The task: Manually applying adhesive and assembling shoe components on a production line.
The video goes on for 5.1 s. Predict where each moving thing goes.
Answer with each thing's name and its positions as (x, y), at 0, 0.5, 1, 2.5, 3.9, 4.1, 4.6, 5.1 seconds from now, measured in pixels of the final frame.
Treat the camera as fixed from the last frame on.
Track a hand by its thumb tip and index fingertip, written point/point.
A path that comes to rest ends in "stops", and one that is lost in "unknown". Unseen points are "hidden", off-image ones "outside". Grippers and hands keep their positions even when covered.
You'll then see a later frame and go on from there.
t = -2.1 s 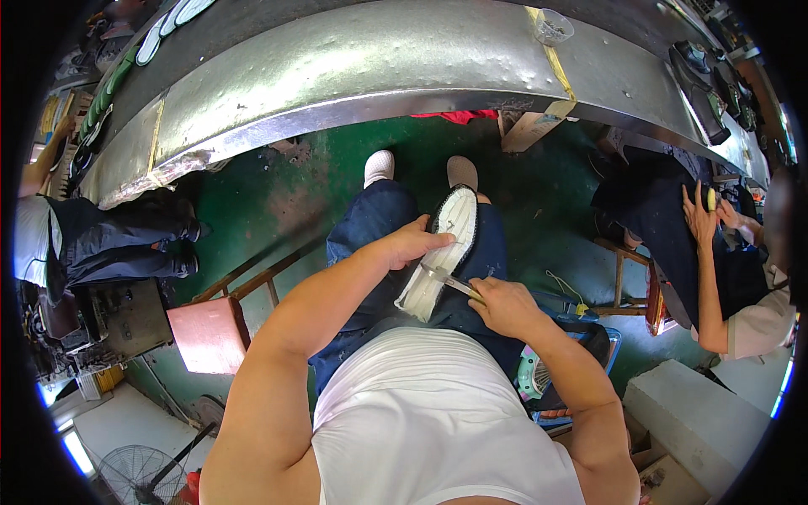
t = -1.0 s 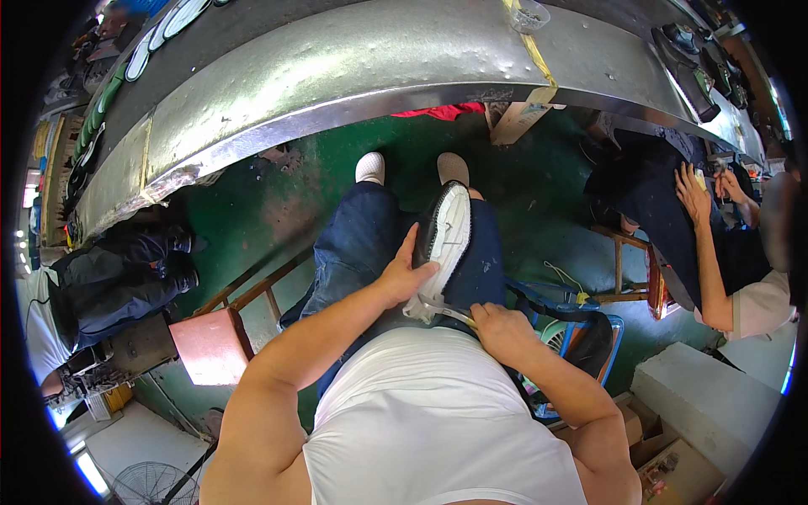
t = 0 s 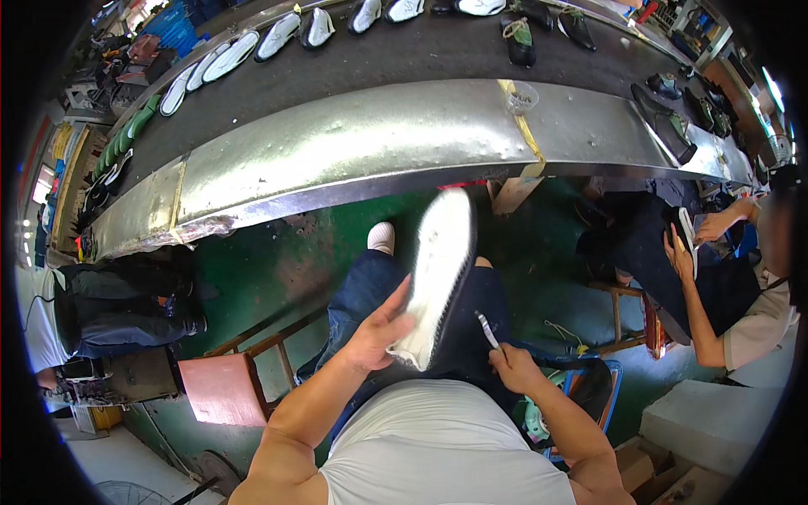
metal lasting pliers: (490, 335) (477, 353) (477, 353) (477, 353) (477, 353) (461, 353) (486, 335) (468, 316)
black shoe on green last: (437, 278) (410, 214) (402, 216) (504, 14) (507, 42) stops
black shoe with S-marked insole: (405, 8) (405, 8) (405, 8) (405, 8) (317, 145) (324, 138) (341, 171) (424, 312)
black shoe with S-marked insole: (365, 14) (365, 14) (365, 14) (365, 14) (272, 132) (271, 125) (268, 139) (268, 139)
left hand: (411, 317)/(422, 282) (380, 206)/(439, 201) (374, 212)/(439, 213) (485, 42)/(464, 32) (276, 186)/(267, 171) (322, 151)/(302, 115) (372, 124)/(368, 98) (413, 273)/(416, 253)
right hand: (491, 354)/(496, 359) (478, 320)/(483, 289) (440, 297)/(430, 286) (558, 135)/(563, 125) (509, 236)/(513, 224) (474, 355)/(480, 340) (496, 360)/(494, 346) (467, 346)/(461, 338)

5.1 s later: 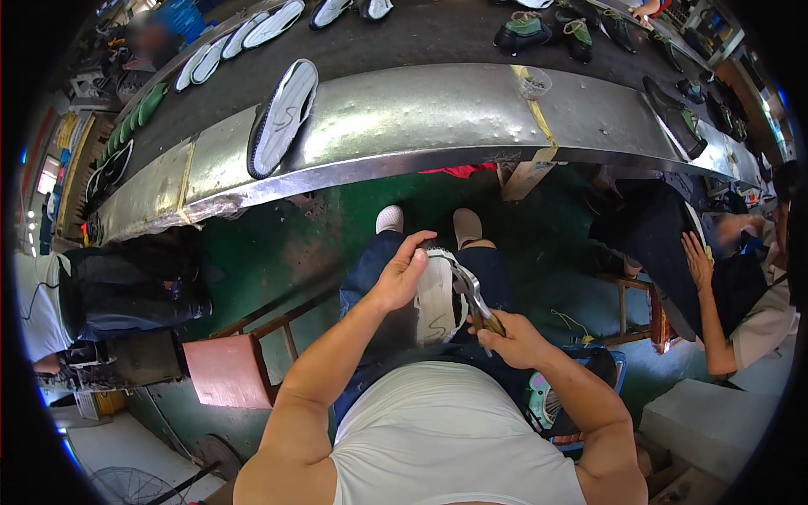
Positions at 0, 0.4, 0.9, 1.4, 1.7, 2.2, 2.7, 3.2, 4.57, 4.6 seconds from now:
metal lasting pliers: (478, 303) (462, 291) (454, 284) (491, 258) (471, 262) (509, 390) (483, 310) (468, 298) (513, 358) (513, 368)
black shoe with S-marked insole: (437, 297) (428, 297) (419, 296) (429, 297) (428, 300) (428, 323) (417, 283) (423, 286) (440, 328) (439, 329)
left hand: (427, 258)/(430, 238) (427, 266)/(426, 238) (413, 257)/(412, 235) (430, 295)/(429, 258) (433, 328)/(437, 287) (432, 380)/(448, 358) (418, 281)/(423, 238) (419, 269)/(425, 235) (441, 373)/(450, 348) (441, 377)/(449, 352)
right hand: (479, 333)/(473, 325) (458, 308)/(450, 310) (468, 301)/(468, 292) (474, 292)/(475, 274) (451, 297)/(455, 270) (451, 373)/(465, 333) (469, 325)/(469, 309) (455, 315)/(451, 310) (461, 339)/(470, 321) (461, 344)/(470, 327)

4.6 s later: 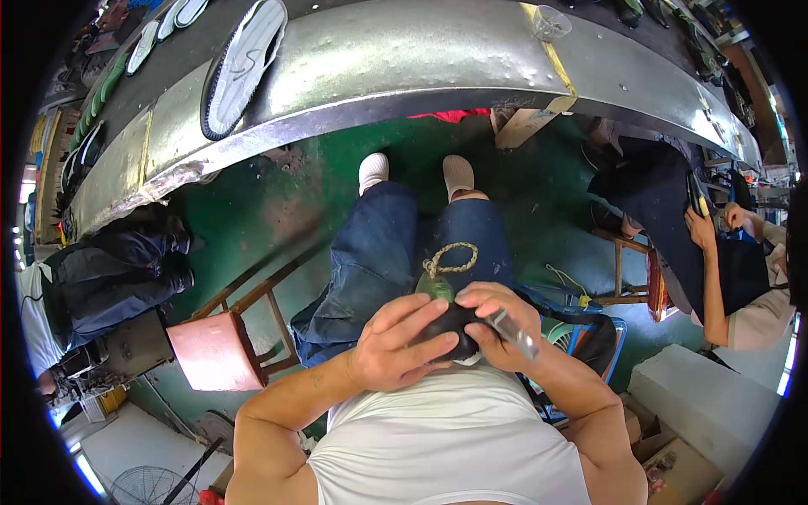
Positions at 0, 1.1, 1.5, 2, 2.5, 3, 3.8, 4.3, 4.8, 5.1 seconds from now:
metal lasting pliers: (511, 332) (489, 237) (498, 247) (470, 288) (469, 255) (491, 219) (471, 268) (534, 267) (482, 283) (476, 272)
black shoe with S-marked insole: (448, 323) (445, 247) (449, 257) (460, 260) (459, 249) (460, 249) (454, 253) (445, 228) (435, 258) (451, 259)
left hand: (442, 359)/(454, 335) (427, 232)/(424, 222) (427, 285)/(435, 248) (430, 277)/(428, 247) (436, 262)/(431, 232) (448, 267)/(462, 236) (435, 294)/(423, 248) (442, 251)/(437, 185) (412, 262)/(413, 262) (425, 265)/(423, 270)
right hand: (465, 324)/(478, 306) (461, 265)/(468, 250) (488, 280)/(495, 273) (490, 302)/(491, 290) (496, 277)/(494, 259) (494, 250)/(498, 243) (478, 280)/(487, 283) (522, 288)/(520, 275) (498, 310)/(493, 283) (495, 298)/(496, 280)

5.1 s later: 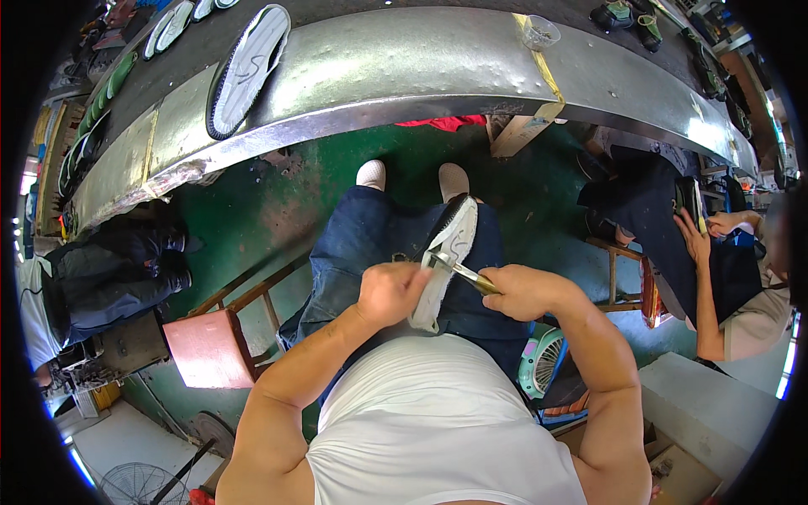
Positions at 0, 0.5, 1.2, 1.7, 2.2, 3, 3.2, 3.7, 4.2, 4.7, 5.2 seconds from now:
metal lasting pliers: (467, 274) (462, 267) (462, 261) (471, 268) (457, 229) (481, 270) (492, 276) (487, 265) (483, 257) (492, 270) (449, 272)
black shoe with S-marked insole: (443, 261) (443, 263) (438, 259) (439, 260) (437, 259) (431, 258) (416, 215) outside outside stops
black shoe with S-marked insole: (247, 71) (247, 71) (247, 71) (247, 71) (247, 71) (247, 71) (247, 71) (249, 86) (250, 96) (317, 141) (410, 266)
left hand: (418, 266)/(416, 271) (415, 258)/(422, 248) (431, 258)/(415, 229) (433, 259)/(438, 228) (434, 258)/(419, 222) (415, 285)/(407, 245) (382, 252)/(382, 205) outside (282, 25)/(268, 14) (308, 91)/(302, 54) (406, 250)/(399, 205)
right hand: (485, 300)/(487, 283) (482, 293)/(487, 280) (472, 282)/(474, 276) (476, 284)/(466, 291) (465, 248)/(474, 259) (482, 298)/(482, 302) (492, 288)/(485, 299) (492, 278)/(482, 291) (489, 269)/(479, 281) (488, 287)/(484, 290) (455, 309)/(447, 294)

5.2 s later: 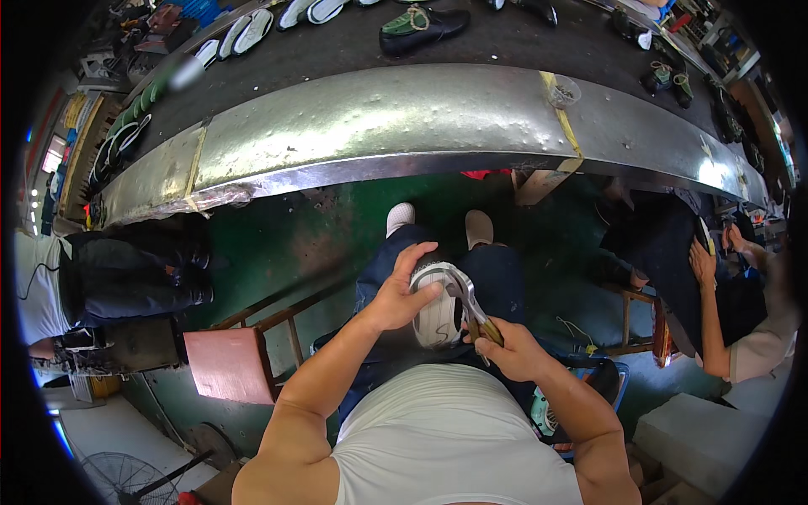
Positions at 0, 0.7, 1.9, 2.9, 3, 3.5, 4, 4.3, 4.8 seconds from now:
metal lasting pliers: (473, 309) (462, 293) (489, 308) (495, 325) (487, 325) (477, 322) (500, 299) (488, 282) (473, 300)
black shoe with S-marked insole: (437, 303) (431, 299) (455, 301) (468, 294) stops
left hand: (436, 288)/(432, 247) (423, 269)/(426, 242) (397, 237)/(414, 243) (448, 320)/(445, 277) (450, 323)/(445, 278) (435, 281)/(442, 278) (455, 302)/(463, 273) (459, 305)/(471, 276) (448, 311)/(442, 284)
right hand: (477, 343)/(470, 329) (474, 314)/(476, 300) (469, 315)/(466, 297) (506, 344)/(507, 325) (500, 343)/(498, 318) (489, 346)/(489, 324) (507, 322)/(510, 320) (495, 297)/(500, 291) (486, 321)/(488, 311)

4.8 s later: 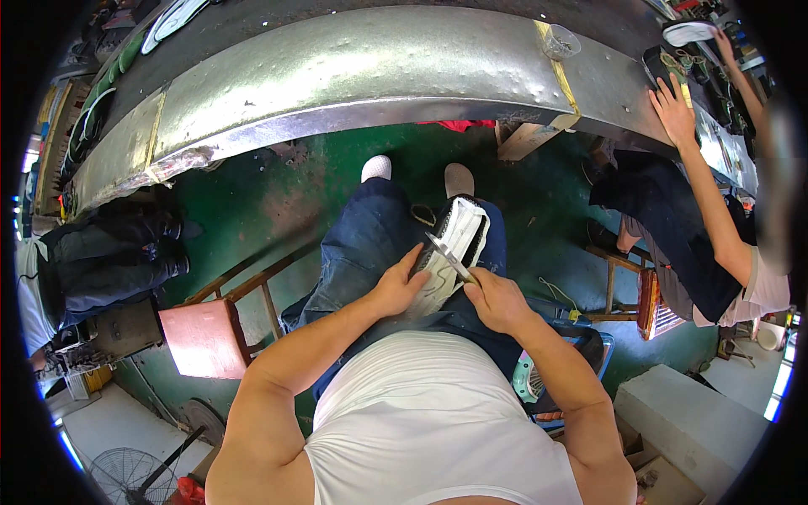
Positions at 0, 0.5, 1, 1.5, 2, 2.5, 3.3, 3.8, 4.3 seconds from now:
metal lasting pliers: (453, 261) (483, 264) (512, 272) (477, 271) (462, 269) (475, 276) (479, 257) (456, 291) (462, 309)
left hand: (426, 273)/(419, 243) (423, 294)/(425, 234) (479, 245)/(488, 155) (433, 249)/(426, 246) (430, 232)/(437, 228) (449, 243)/(443, 227) (459, 250)/(444, 233) (460, 247)/(449, 236) (453, 268)/(439, 232)
right hand: (467, 285)/(470, 274) (485, 291)/(481, 288) (502, 293)/(499, 284) (488, 302)/(487, 291) (468, 294)/(474, 287) (486, 298)/(469, 295) (491, 281)/(492, 285) (479, 313)/(474, 288) (485, 332)/(485, 318)

